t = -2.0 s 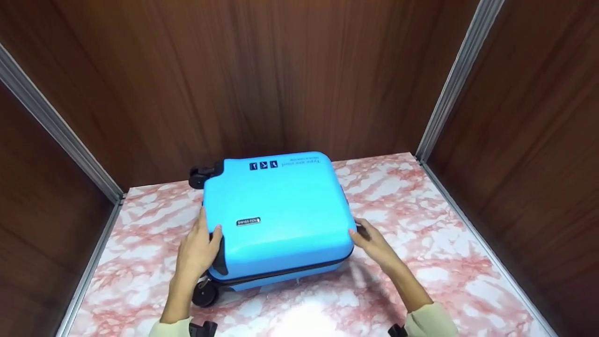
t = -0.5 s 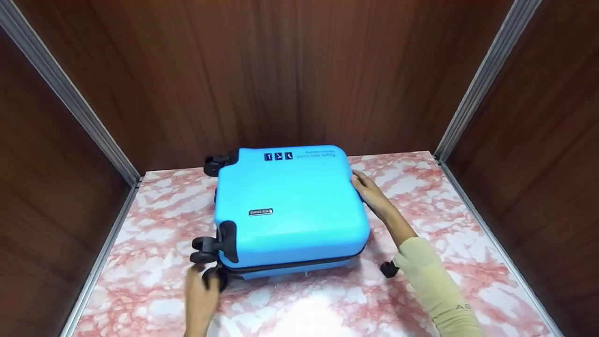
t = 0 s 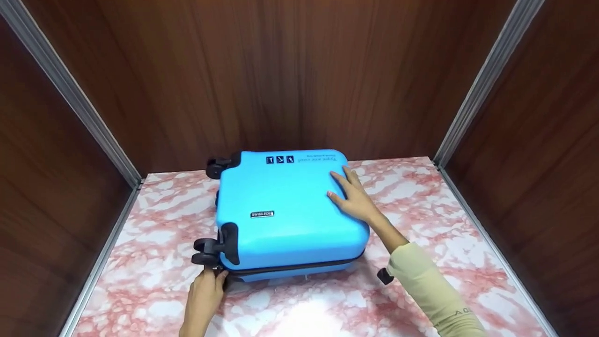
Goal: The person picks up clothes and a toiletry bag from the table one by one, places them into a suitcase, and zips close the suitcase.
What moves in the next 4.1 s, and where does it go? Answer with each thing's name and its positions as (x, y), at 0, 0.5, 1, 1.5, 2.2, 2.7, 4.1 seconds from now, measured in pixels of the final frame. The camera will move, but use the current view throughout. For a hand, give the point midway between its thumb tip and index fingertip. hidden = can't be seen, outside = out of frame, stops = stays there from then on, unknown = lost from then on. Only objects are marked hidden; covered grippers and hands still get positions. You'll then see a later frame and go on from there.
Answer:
left hand: (227, 267) (226, 273) (238, 274) (238, 276) (262, 280) (273, 281) (298, 284)
right hand: (335, 179) (327, 197) (330, 224) stops

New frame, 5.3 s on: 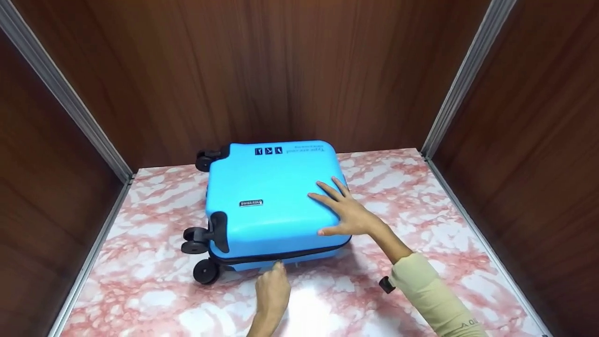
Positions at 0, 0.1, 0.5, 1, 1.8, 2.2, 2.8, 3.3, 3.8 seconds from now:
left hand: (286, 266) (287, 267) (294, 264) (295, 263) (298, 265) (297, 266) (307, 267) (309, 268) (312, 261)

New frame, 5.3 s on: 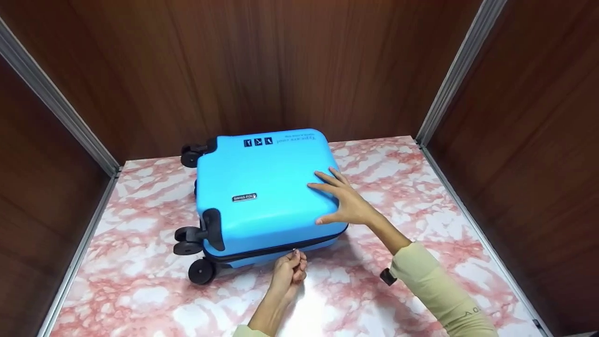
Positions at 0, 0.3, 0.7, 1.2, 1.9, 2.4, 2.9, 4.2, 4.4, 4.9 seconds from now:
left hand: (307, 252) (306, 250) (302, 252) (323, 249) (340, 244) (355, 239) (359, 235) (237, 223) (224, 217) (225, 216)
right hand: (317, 201) (319, 196) (344, 204) (347, 206) (348, 204) (347, 201) (344, 201) (337, 202) (333, 218) (342, 186)

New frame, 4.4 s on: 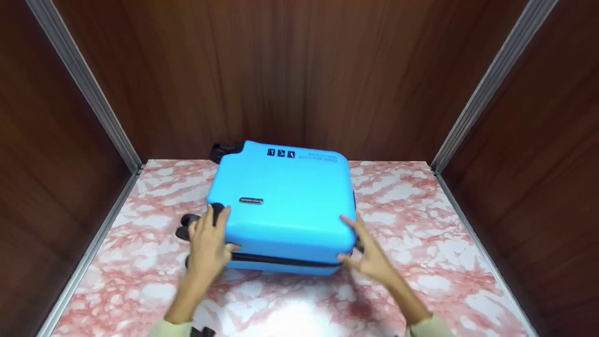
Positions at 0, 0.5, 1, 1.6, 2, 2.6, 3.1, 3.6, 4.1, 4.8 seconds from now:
blue hard-shell suitcase: (281, 206) (278, 209) (276, 208) (299, 204) (303, 201) (306, 195) stops
left hand: (238, 222) (239, 221) (304, 254) (268, 235) (249, 225) (252, 231) (253, 249) (259, 252) (262, 252) (260, 259)
right hand: (344, 234) (356, 203) (343, 165) (368, 207) (356, 223) stops

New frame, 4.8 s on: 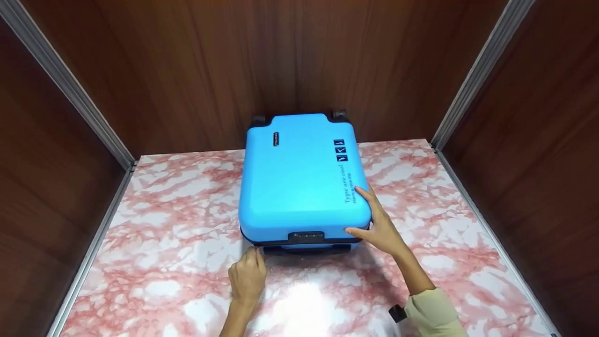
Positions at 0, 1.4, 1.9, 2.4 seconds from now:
left hand: (262, 251) (350, 253) (372, 251) (377, 249)

